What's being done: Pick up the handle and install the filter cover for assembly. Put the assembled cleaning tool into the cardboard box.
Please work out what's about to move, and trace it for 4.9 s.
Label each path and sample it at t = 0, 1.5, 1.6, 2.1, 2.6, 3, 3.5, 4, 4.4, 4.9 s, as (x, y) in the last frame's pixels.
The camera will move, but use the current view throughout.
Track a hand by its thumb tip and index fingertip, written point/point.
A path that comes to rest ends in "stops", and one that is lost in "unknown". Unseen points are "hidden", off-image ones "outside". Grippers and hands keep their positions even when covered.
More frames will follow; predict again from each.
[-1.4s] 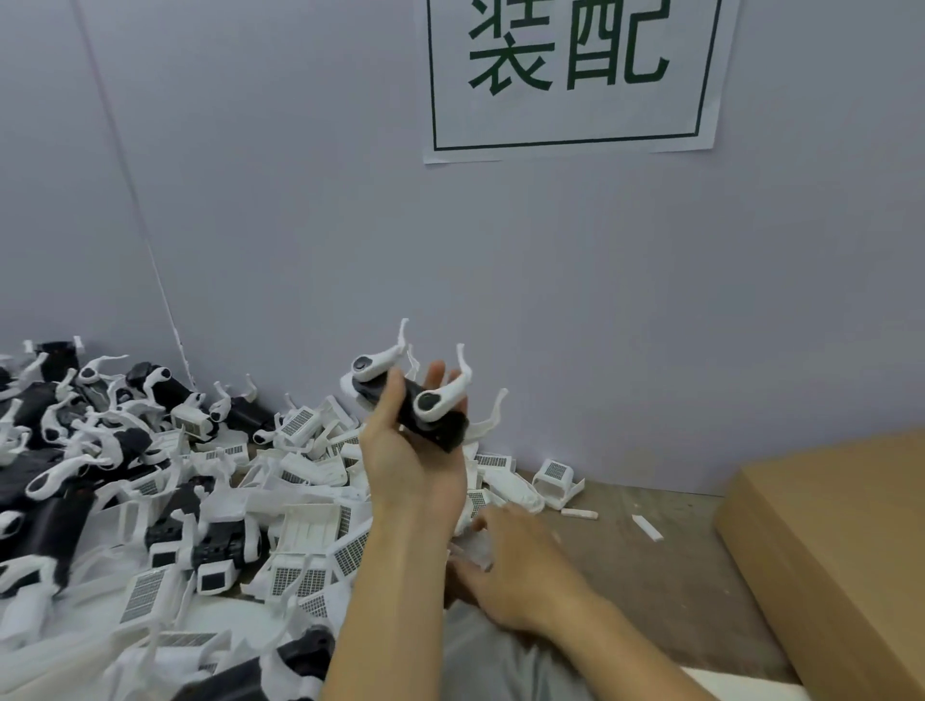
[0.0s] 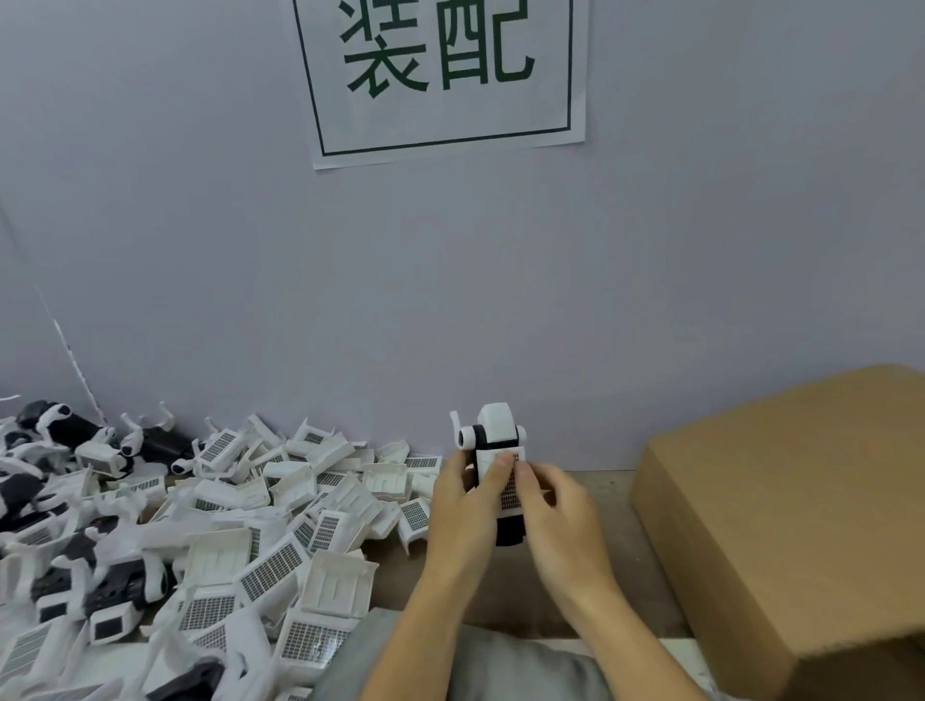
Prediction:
black robot dog body with white legs: (497, 474) (419, 463) (425, 462) (518, 457) outside hidden hidden hidden hidden hidden
white grille cover: (503, 483) (397, 453) (406, 452) (525, 457) hidden hidden hidden hidden hidden hidden
black robot dog body with white legs: (165, 445) (165, 445) (165, 445) (165, 445) (165, 445) (165, 445) (162, 453) (162, 437) (346, 381) (529, 470)
left hand: (506, 453)/(511, 445) (412, 448)/(447, 429) (414, 439)/(451, 429) (499, 410)/(502, 475) (445, 426)/(473, 447) (449, 451)/(438, 443) (161, 459)/(147, 431) (119, 424)/(119, 420) (319, 341)/(330, 345) (471, 480)/(496, 463)
right hand: (516, 461)/(498, 463) (581, 467)/(562, 453) (579, 474)/(560, 456) (487, 461)/(482, 466) outside/(918, 312) (512, 508)/(492, 513) (484, 547)/(462, 540) (487, 557)/(461, 547) (491, 502)/(465, 534) (549, 476)/(521, 493)

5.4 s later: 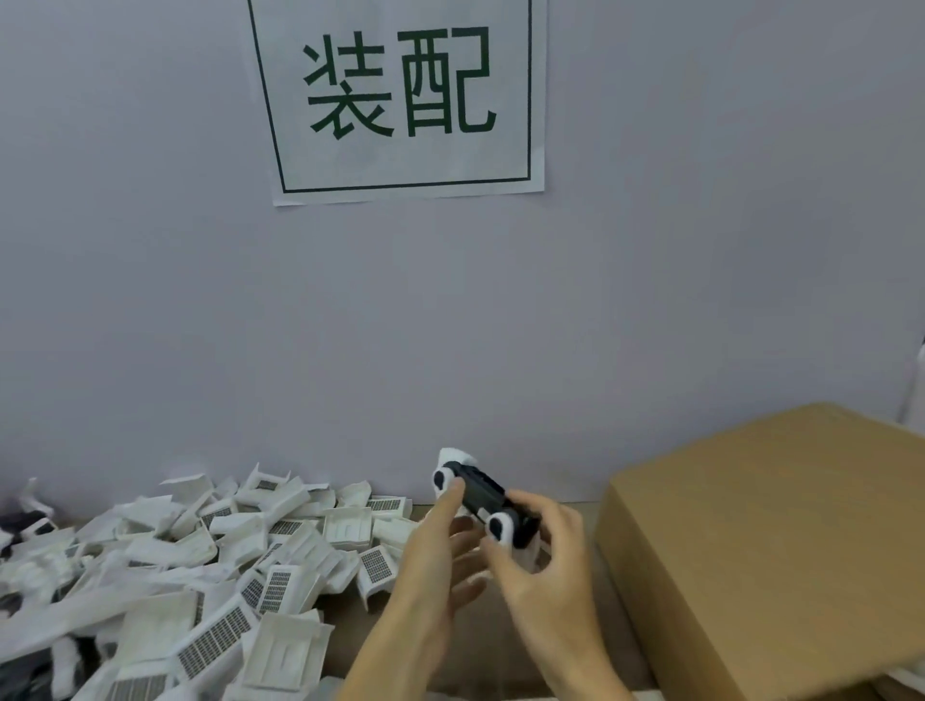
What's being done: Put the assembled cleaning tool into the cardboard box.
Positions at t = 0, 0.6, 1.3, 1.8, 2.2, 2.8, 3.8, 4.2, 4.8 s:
black robot dog body with white legs: (487, 500) (469, 508) (400, 503) (430, 518) (436, 514) (267, 486) (463, 569) (472, 526) (486, 515)
white grille cover: (376, 569) (376, 569) (376, 569) (376, 569) (376, 569) (376, 563) (476, 547) (477, 520) (490, 526)
left hand: (461, 484)/(491, 515) (479, 502)/(485, 497) (436, 484)/(402, 501) (422, 493)/(466, 501) (426, 492)/(466, 498) (281, 446)/(278, 462) (456, 491)/(469, 499) (468, 496)/(457, 476) (481, 519)/(460, 476)
right hand: (484, 539)/(501, 501) (465, 562)/(459, 505) (516, 501)/(503, 492) (445, 554)/(435, 530) (452, 545)/(435, 527) (356, 576)/(390, 559) (507, 540)/(432, 501) (508, 500)/(497, 471) (496, 507)/(477, 489)

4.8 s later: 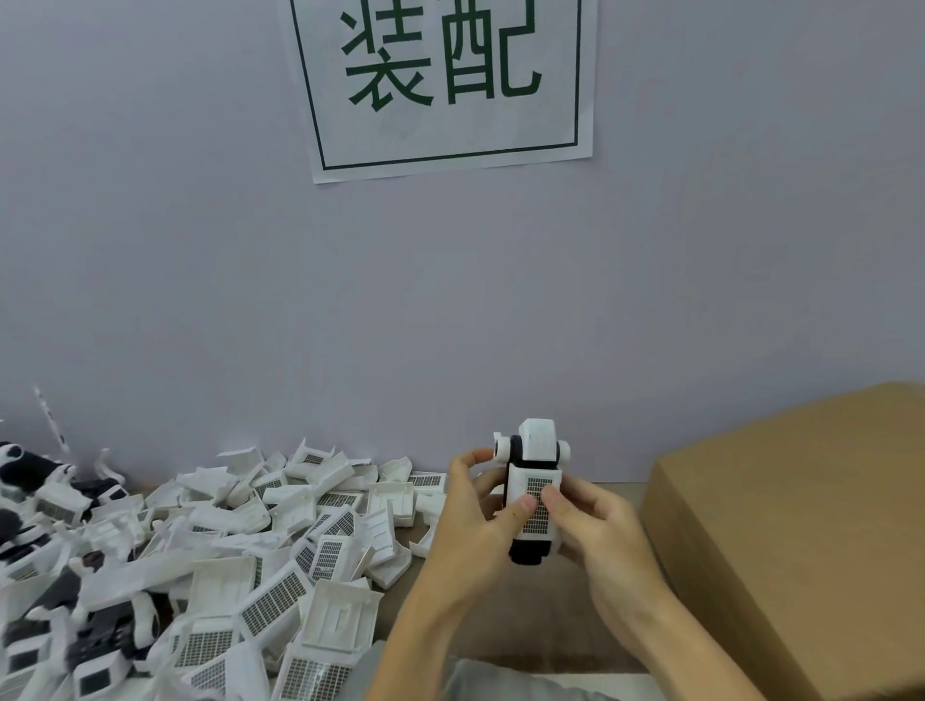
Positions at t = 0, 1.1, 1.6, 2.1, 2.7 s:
black robot dog body with white legs: (533, 494) (515, 517) (527, 498) (531, 517) (525, 506)
left hand: (526, 498)/(504, 455) (491, 471)/(496, 473) (529, 477)/(509, 465) (516, 487)/(514, 469) (529, 494)/(505, 464)
right hand: (541, 486)/(521, 467) (503, 509)/(499, 532) (505, 512)/(509, 518) (530, 494)/(501, 506) (547, 482)/(537, 493)

